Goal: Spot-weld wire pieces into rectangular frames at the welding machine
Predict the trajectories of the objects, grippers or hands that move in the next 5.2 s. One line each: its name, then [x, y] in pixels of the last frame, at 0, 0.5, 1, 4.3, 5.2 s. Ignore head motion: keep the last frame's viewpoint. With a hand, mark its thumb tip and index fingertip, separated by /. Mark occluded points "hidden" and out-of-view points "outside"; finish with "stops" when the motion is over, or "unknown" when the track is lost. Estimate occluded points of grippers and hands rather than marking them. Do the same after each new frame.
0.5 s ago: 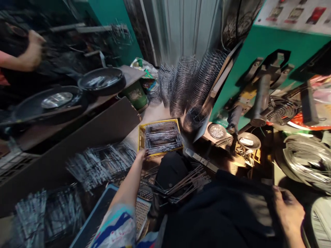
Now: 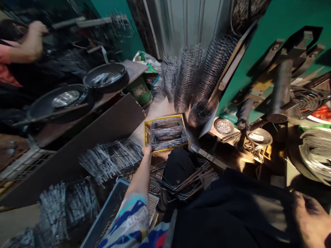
rectangular wire frame: hidden hidden hidden [197, 146] [214, 183]
right hand: [294, 195]/[294, 195] [289, 187]/[287, 187] [300, 194]/[294, 195] outside outside

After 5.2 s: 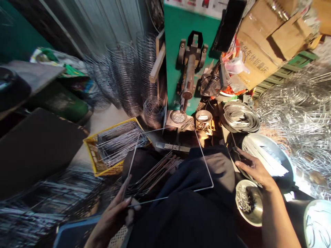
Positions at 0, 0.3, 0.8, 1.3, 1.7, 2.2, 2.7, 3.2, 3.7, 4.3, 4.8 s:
rectangular wire frame: [170, 164] [163, 160] [172, 164] [189, 156] [191, 153] [195, 152] [189, 150] [188, 150] [188, 148] [187, 146] [187, 145]
straight wire rod: [235, 146] [235, 147] [235, 152] [247, 148] [214, 150] [188, 152] [189, 150] [189, 150] [189, 148] [189, 146] [188, 145]
left hand: [136, 200]/[130, 179] [133, 200]/[124, 177] [142, 195]/[138, 175] [154, 184]/[151, 166] [161, 179]/[156, 161] [165, 177]/[162, 160] [159, 182]/[152, 162] [157, 182]/[149, 164] [157, 181]/[154, 163] [160, 180]/[151, 160] [160, 178]/[151, 159]
right hand: [237, 160]/[236, 149] [237, 165]/[235, 147] [239, 170]/[235, 149] [249, 175]/[247, 152] [219, 184]/[214, 159] [190, 185]/[185, 161] [195, 187]/[187, 164] [196, 187]/[187, 163] [197, 184]/[187, 161] [194, 183]/[188, 160] [194, 179]/[188, 159]

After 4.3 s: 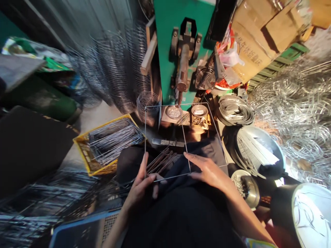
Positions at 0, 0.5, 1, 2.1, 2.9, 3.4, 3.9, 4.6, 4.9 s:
rectangular wire frame: [183, 140] [183, 139] [174, 96] [173, 87] [181, 136] hidden hidden [176, 119] [173, 117]
straight wire rod: [185, 140] [184, 139] [175, 96] [173, 87] [186, 145] hidden hidden hidden hidden
left hand: [156, 175]/[146, 156] [157, 172]/[147, 155] [154, 118]/[150, 105] [154, 106]/[149, 96] [142, 114]/[140, 123] unknown
right hand: [191, 176]/[184, 154] [191, 172]/[184, 153] [183, 117]/[185, 104] [199, 93]/[201, 95] [233, 150]/[227, 148] [244, 176]/[243, 178] [252, 171]/[253, 175] [184, 116]/[182, 123] [180, 113]/[178, 120]

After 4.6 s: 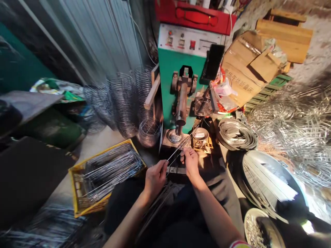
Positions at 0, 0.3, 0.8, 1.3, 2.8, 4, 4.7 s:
rectangular wire frame: [177, 152] [174, 150] [174, 146] [173, 144] [176, 141] [114, 160] [95, 178]
left hand: [167, 164]/[169, 164] [165, 163]/[167, 163] [165, 160]/[168, 161] [164, 156]/[167, 158] [167, 145]/[169, 148] [92, 191]/[101, 184] [68, 193]/[76, 190]
right hand: [184, 148]/[183, 154] [180, 146]/[179, 152] [180, 143]/[180, 149] [178, 140]/[179, 146] [185, 138]/[186, 145] [163, 202]/[165, 203] [162, 204]/[162, 205]

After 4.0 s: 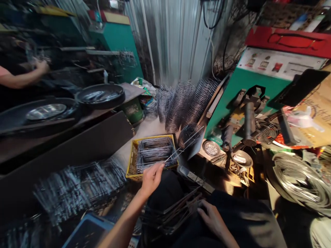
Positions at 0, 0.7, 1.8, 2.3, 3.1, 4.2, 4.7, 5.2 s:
rectangular wire frame: [178, 150] [160, 157] [155, 156] [168, 151] [167, 149] hidden hidden [196, 197]
left hand: [162, 167]/[166, 165] [146, 160]/[148, 160] [137, 151]/[140, 152] [147, 162]/[151, 160] [145, 158]/[147, 155] unknown
right hand: [198, 209]/[199, 212] [198, 210]/[196, 212] [200, 210]/[199, 212] [194, 131]/[190, 123] [192, 135]/[191, 129] outside outside outside

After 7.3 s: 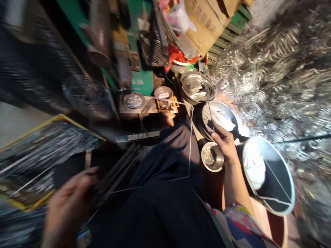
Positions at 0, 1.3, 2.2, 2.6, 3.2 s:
rectangular wire frame: [145, 141] [140, 145] [146, 139] [131, 138] [135, 139]
straight wire rod: [211, 117] [142, 140] [103, 142] [130, 139] [137, 137]
left hand: [105, 171]/[107, 168] [99, 194]/[91, 172] [105, 186]/[97, 167] [91, 189]/[85, 171] [94, 191]/[87, 172]
right hand: [212, 134]/[213, 121] [158, 172]/[145, 160] [134, 182]/[118, 171] [148, 173]/[133, 163] [153, 173]/[139, 163]

